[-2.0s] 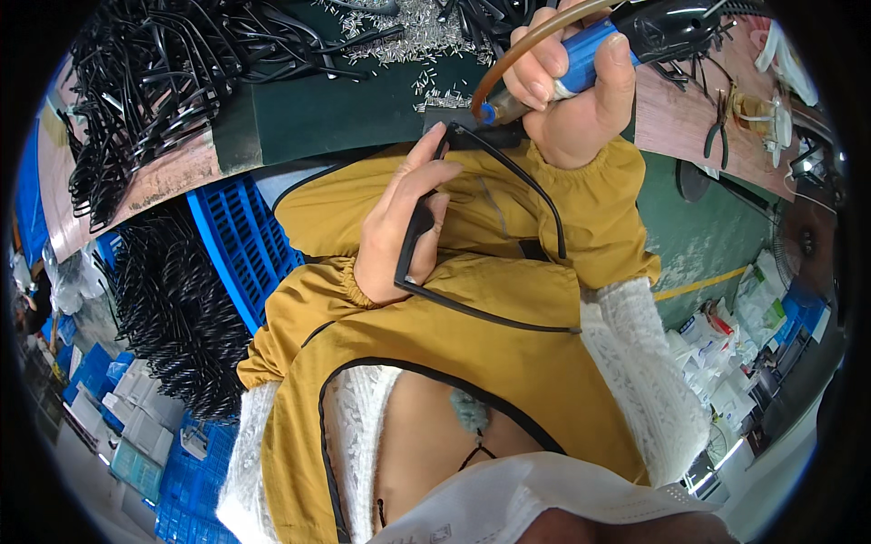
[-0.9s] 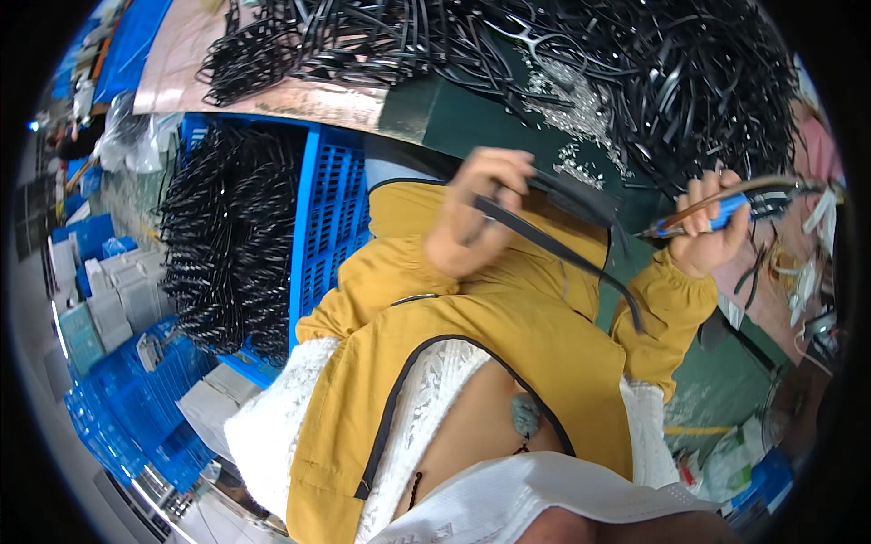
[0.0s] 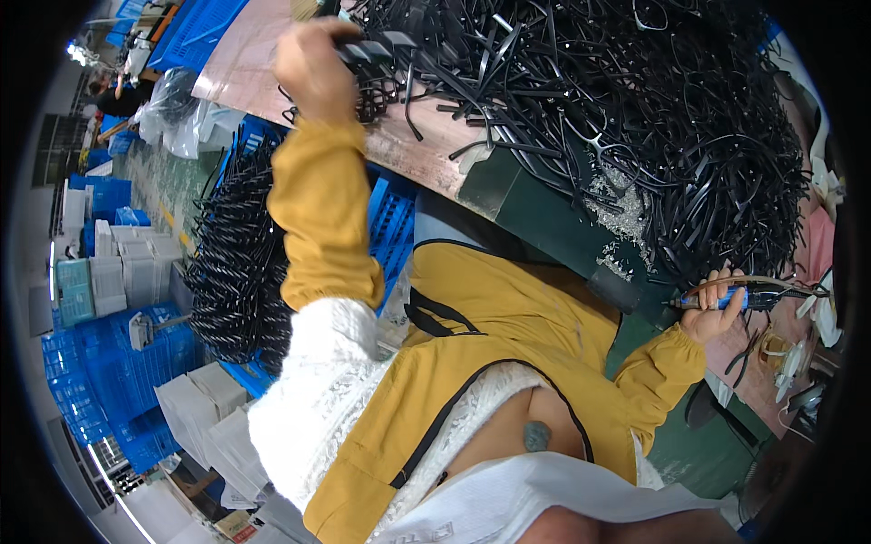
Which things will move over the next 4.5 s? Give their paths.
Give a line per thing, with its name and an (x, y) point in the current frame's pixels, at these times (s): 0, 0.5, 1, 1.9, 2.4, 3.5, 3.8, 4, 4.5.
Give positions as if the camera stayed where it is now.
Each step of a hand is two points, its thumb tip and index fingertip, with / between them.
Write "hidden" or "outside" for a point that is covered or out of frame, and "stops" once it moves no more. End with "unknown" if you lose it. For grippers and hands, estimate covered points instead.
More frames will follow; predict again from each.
black eyeglass front frame: hidden hidden hidden (604, 252) (564, 297) (529, 242) (573, 315) (575, 321) (579, 325)
black temple arm: hidden hidden hidden (689, 353) (643, 282) (566, 281) (544, 366) (557, 348) (578, 353)
left hand: (325, 29)/(359, 35) (364, 15)/(356, 34) outside (612, 223)/(618, 216) (580, 318)/(578, 271) (517, 205)/(550, 221) (590, 288)/(600, 321) (596, 305)/(610, 319) (597, 302)/(611, 312)
right hand: (742, 291)/(738, 269) (748, 291)/(731, 257) (719, 241)/(730, 235) (690, 339)/(693, 337) (637, 276)/(639, 271) (574, 118)/(581, 103) (634, 280)/(640, 274) (627, 281)/(631, 275) (621, 278)/(625, 272)

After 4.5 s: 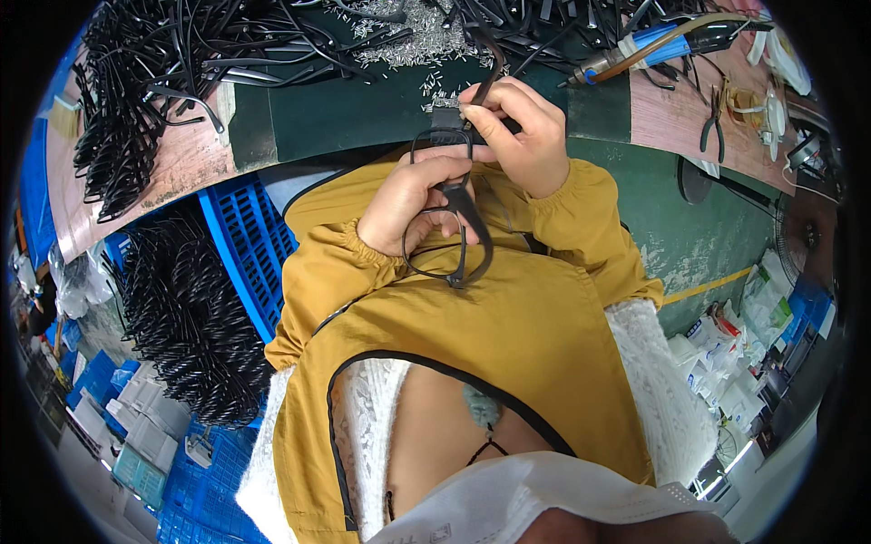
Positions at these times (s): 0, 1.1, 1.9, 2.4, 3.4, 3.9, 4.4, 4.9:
blue and black electric screwdriver: (661, 44) (627, 50) (594, 93) (606, 103) (588, 104) (607, 39) (591, 55) (575, 51)
black eyeglass front frame: (456, 199) (478, 209) (459, 207) (467, 212) (462, 208) (406, 170) (427, 202) (439, 212)
black temple arm: (476, 231) (459, 223) (447, 225) (447, 225) (439, 220) (412, 182) (489, 300) (499, 309)
black temple arm: (490, 75) (421, 92) (380, 97) (395, 114) (400, 103) (285, 49) (535, 176) (522, 179)
left hand: (456, 158)/(492, 156) (480, 156)/(500, 156) (450, 151)/(469, 163) (471, 164)/(489, 163) (472, 155)/(485, 165) (383, 154)/(438, 109) (452, 182)/(458, 158) (448, 192)/(465, 171)
right hand: (473, 110)/(472, 100) (676, 43)/(624, 6) (641, 105)/(566, 34) (628, 111)/(599, 48) (577, 106)/(563, 75) (634, 25)/(595, 12) (603, 27)/(562, 11) (587, 17)/(547, 4)

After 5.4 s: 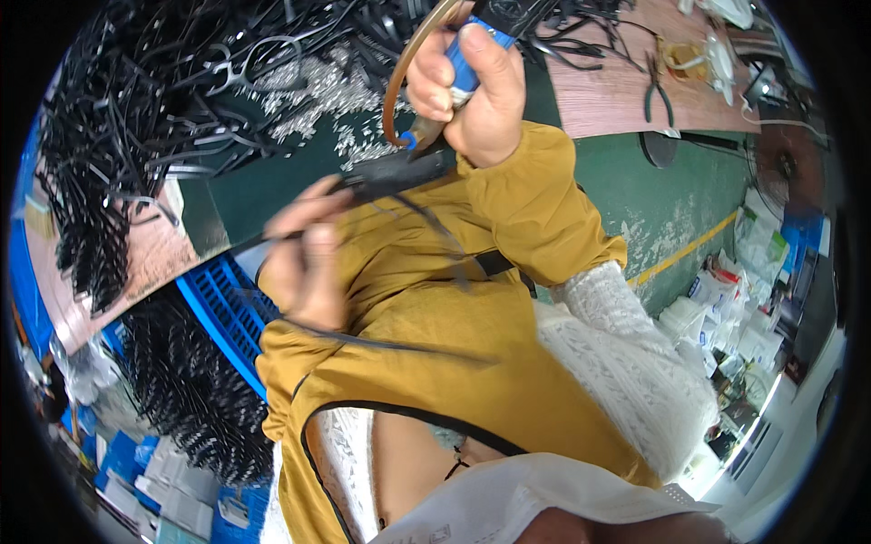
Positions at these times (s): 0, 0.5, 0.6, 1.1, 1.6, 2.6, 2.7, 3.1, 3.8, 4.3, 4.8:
blue and black electric screwdriver: (479, 48) (567, 40) stops
black eyeglass front frame: (242, 71) (242, 71) (245, 66) (202, 93) (339, 190) (312, 193) (314, 199) (360, 229) (290, 224) (319, 227) (399, 244)
black temple arm: hidden hidden hidden (578, 113) (430, 175) (521, 159) (476, 149) (465, 118) (343, 224) (356, 252) (413, 263)
left hand: (304, 224)/(309, 205) (211, 132)/(199, 104) (235, 91)/(240, 71) (155, 133)/(196, 53) (319, 134)/(338, 110) (276, 173)/(303, 157) (317, 183)/(315, 170) (398, 231)/(349, 210) (272, 200)/(292, 172) (300, 195)/(359, 183) (399, 217)/(432, 194)
right hand: (508, 28)/(438, 36) (569, 58)/(562, 39) (579, 52)/(572, 33) (600, 171)/(587, 136) (430, 136)/(405, 107) (481, 151)/(481, 143) (447, 150)/(448, 144) (418, 133)/(415, 128) (230, 109)/(214, 99) (421, 136)/(405, 131) (419, 146)/(415, 137)

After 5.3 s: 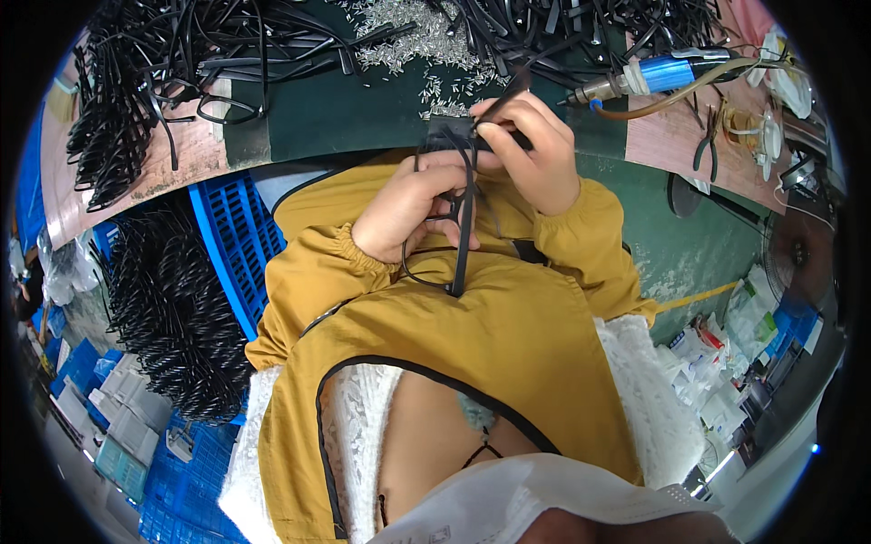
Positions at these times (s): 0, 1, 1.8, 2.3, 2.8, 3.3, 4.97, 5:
blue and black electric screwdriver: (667, 73) (635, 69) (632, 87) (619, 132) (625, 87) (626, 63) (591, 69) (589, 71)
black eyeglass front frame: (455, 204) (417, 172) (476, 216) (473, 216) (468, 221) (411, 131) (426, 204) (423, 205)
black temple arm: (465, 228) (424, 194) (449, 231) (448, 232) (452, 245) (545, 214) (475, 306) (471, 316)
black temple arm: (514, 90) (351, 59) (411, 101) (407, 106) (416, 102) hidden (530, 196) (531, 204)
left hand: (462, 172)/(495, 160) (416, 132)/(448, 118) (486, 171)/(492, 168) (485, 171)/(493, 166) (471, 169)/(485, 172) (430, 150)/(418, 89) (456, 186)/(477, 162) (454, 186)/(475, 164)
right hand: (492, 120)/(488, 110) (676, 59)/(640, 15) (659, 79)/(631, 53) (642, 142)/(623, 81) (664, 88)/(619, 60) (662, 51)/(624, 27) (609, 27)/(585, 12) (610, 27)/(585, 12)

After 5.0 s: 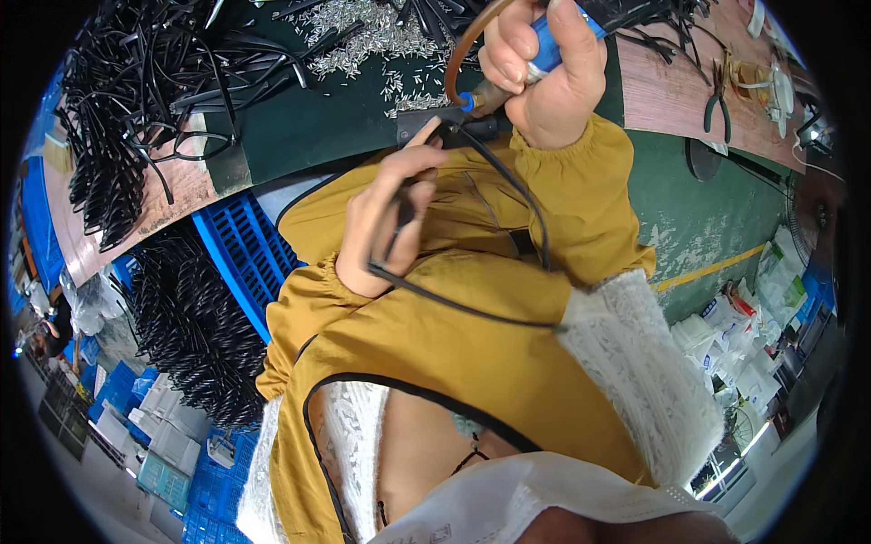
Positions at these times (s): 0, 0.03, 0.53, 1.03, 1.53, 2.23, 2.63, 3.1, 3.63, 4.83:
blue and black electric screwdriver: (565, 34) (562, 37) (580, 45) (592, 64) (592, 64) (554, 38) (545, 20) (564, 82) (640, 18) (639, 16)
black eyeglass front frame: (403, 207) (400, 209) (429, 216) (406, 211) (427, 215) (423, 216) (425, 218) (437, 201) (156, 179) hidden
black temple arm: (465, 307) (461, 318) (495, 317) (468, 320) (494, 314) (490, 314) (492, 317) (515, 286) hidden hidden
black temple arm: (514, 184) (516, 193) (522, 185) (508, 158) (531, 177) (528, 179) (522, 178) (531, 186) hidden hidden
left hand: (434, 184)/(450, 156) (432, 184)/(448, 158) (434, 195)/(454, 164) (434, 187)/(445, 157) (436, 191)/(454, 162) (437, 188)/(449, 162) (434, 191)/(449, 170) (423, 184)/(439, 167) (168, 177)/(131, 182) outside
right hand: outside outside (586, 5)/outside (487, 163)/(500, 164) (552, 69)/(529, 49) outside outside (592, 52)/(558, 38) (654, 4)/outside (635, 2)/outside

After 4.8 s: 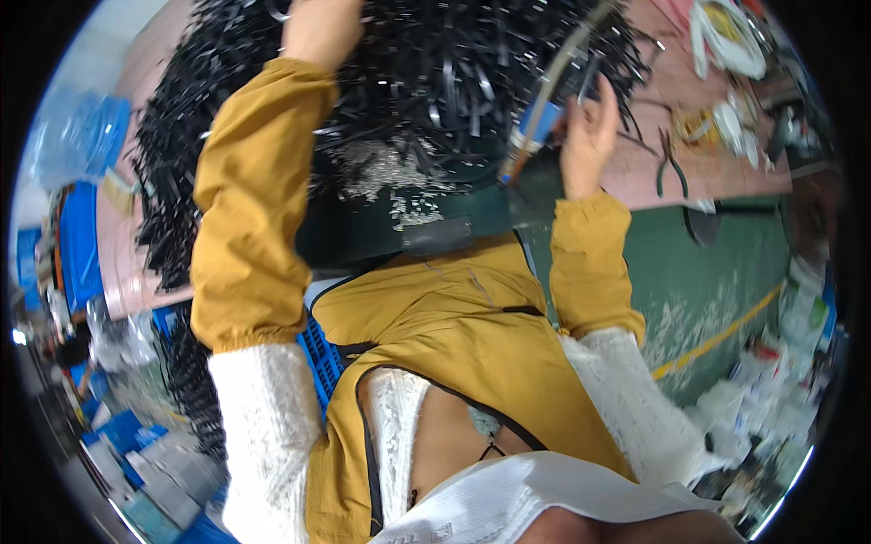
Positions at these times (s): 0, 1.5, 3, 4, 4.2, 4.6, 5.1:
black eyeglass front frame: (293, 11) (373, 273) (347, 262) (346, 257) (347, 256) (345, 262) (427, 289)
black temple arm: (588, 79) (471, 204) (429, 286) (430, 282) (433, 282) (424, 287) (435, 331)
black temple arm: hidden hidden hidden hidden hidden (463, 245) (459, 198)
left hand: (373, 14)/(368, 8) (393, 265)/(370, 240) (338, 235)/(357, 233) (343, 235)/(359, 233) (343, 236)/(359, 233) (324, 235)/(362, 233) (426, 261)/(453, 254)
right hand: (574, 105)/(585, 82) (445, 217)/(443, 214) (339, 106)/(341, 99) (330, 135)/(316, 127) (361, 152)/(346, 155) (409, 198)/(401, 189) (434, 220)/(432, 211)

